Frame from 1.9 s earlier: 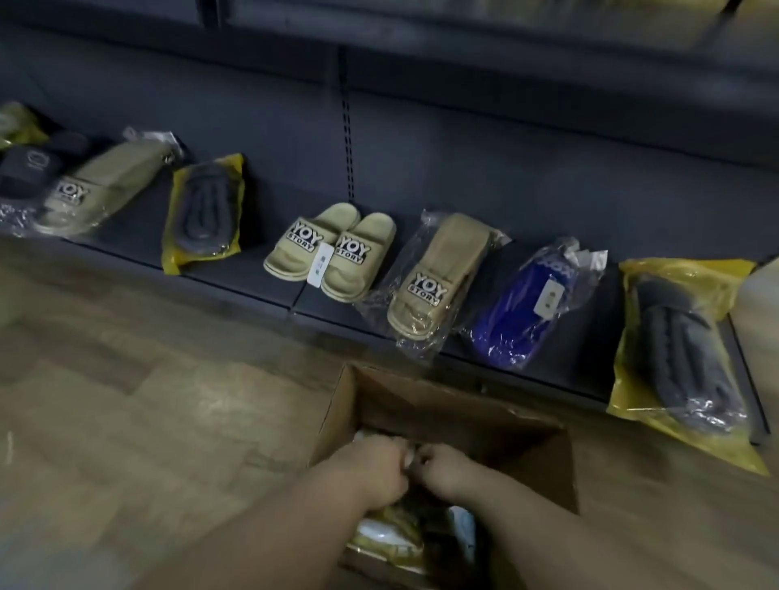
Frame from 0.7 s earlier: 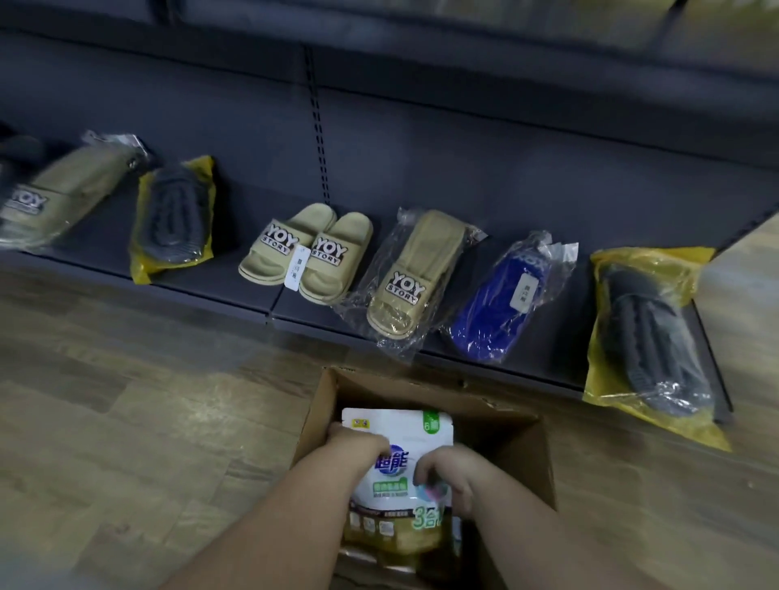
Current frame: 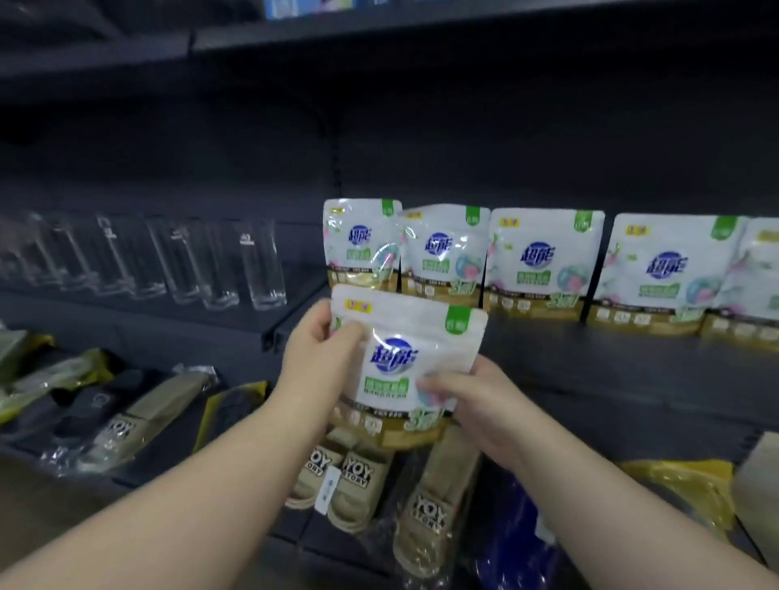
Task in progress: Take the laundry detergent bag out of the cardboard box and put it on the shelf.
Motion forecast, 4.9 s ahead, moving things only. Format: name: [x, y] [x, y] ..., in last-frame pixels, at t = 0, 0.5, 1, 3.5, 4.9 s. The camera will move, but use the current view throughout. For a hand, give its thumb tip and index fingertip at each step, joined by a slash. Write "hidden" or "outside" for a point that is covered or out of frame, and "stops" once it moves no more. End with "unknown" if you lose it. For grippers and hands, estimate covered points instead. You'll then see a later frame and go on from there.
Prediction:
white and gold detergent pouch: [400, 366] [350, 275] [342, 266] hidden [339, 269]
white and gold detergent pouch: hidden hidden hidden outside [447, 281]
left hand: [359, 334]/[364, 325] [334, 279]/[324, 266] [326, 304]/[311, 285] outside [415, 302]/[395, 299]
right hand: [420, 391]/[411, 360] [375, 301]/[394, 283] [365, 300]/[383, 283] outside [466, 315]/[471, 287]

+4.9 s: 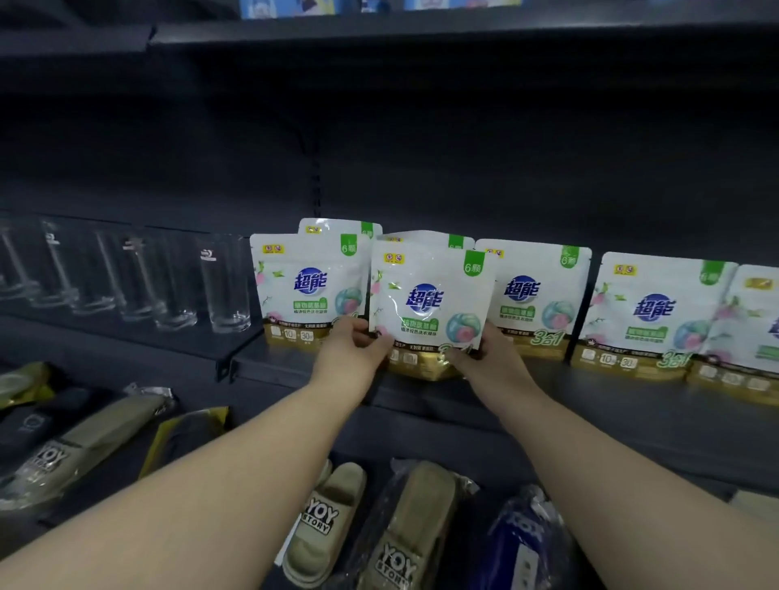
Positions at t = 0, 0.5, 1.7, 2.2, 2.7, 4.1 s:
white and gold detergent pouch: hidden hidden outside outside outside [546, 328]
left hand: [389, 332]/[368, 327] [391, 346]/[364, 322] outside outside outside [513, 378]/[494, 355]
right hand: [445, 349]/[451, 318] [429, 353]/[443, 326] outside outside outside [576, 386]/[569, 337]

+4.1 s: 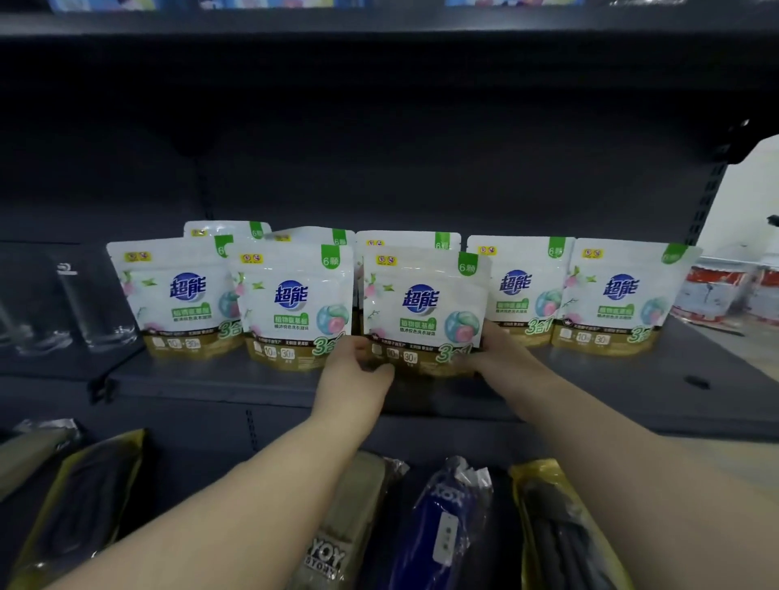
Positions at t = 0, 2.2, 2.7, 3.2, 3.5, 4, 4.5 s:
white and gold detergent pouch: hidden outside outside outside [447, 398] [559, 324] [547, 319]
left hand: [389, 361]/[375, 341] outside outside outside [415, 360]/[405, 327] [511, 354]/[497, 342] [505, 377]/[503, 360]
right hand: [449, 360]/[444, 317] outside outside outside [503, 418]/[504, 404] [592, 363]/[591, 349] [573, 365]/[579, 342]

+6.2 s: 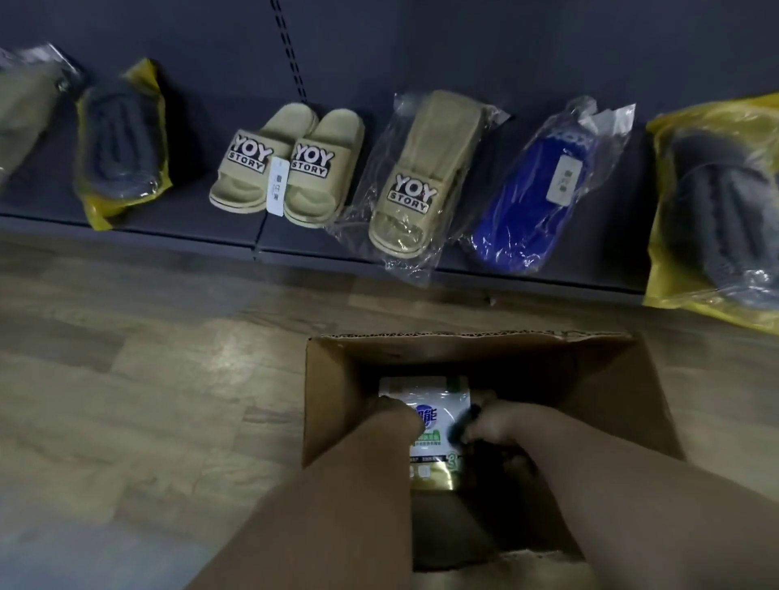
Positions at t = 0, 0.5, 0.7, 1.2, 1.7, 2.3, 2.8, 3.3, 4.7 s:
white and gold detergent pouch: [433, 445] [432, 431] [433, 423] [474, 392] outside hidden hidden hidden hidden

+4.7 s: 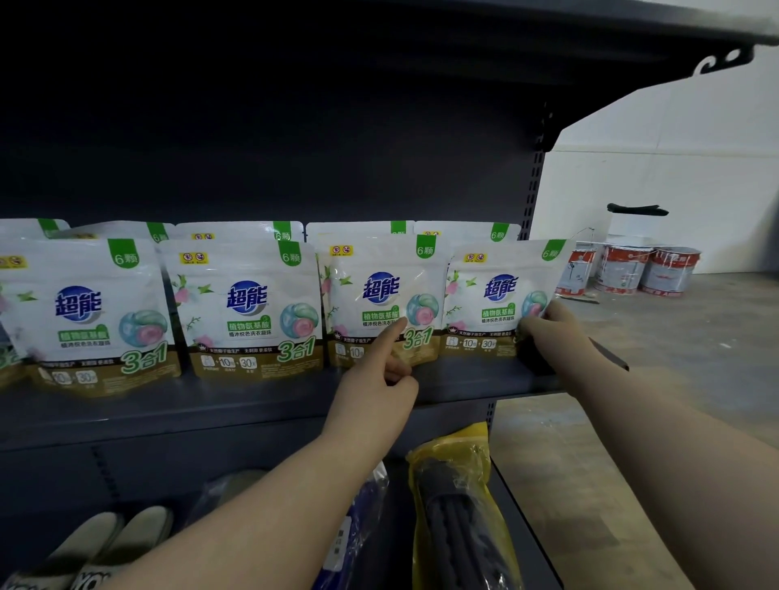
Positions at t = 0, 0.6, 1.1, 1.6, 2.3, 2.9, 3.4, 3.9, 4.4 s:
white and gold detergent pouch: [8, 359] [8, 359] [8, 359] [8, 359] [8, 359] [8, 359] [8, 359] outside outside
white and gold detergent pouch: [382, 300] [382, 300] [382, 300] [382, 300] [388, 301] [370, 324] [370, 324] hidden hidden
left hand: [409, 377]/[407, 314] [400, 372]/[400, 313] [399, 374]/[408, 332] [364, 317]/[371, 325] [328, 357]/[337, 325] [177, 352]/[185, 366] outside outside outside
right hand: [521, 308]/[519, 306] [546, 328]/[531, 315] [552, 337]/[550, 317] [441, 215]/[434, 193] [388, 251]/[384, 226] [255, 187]/[254, 192] outside outside outside

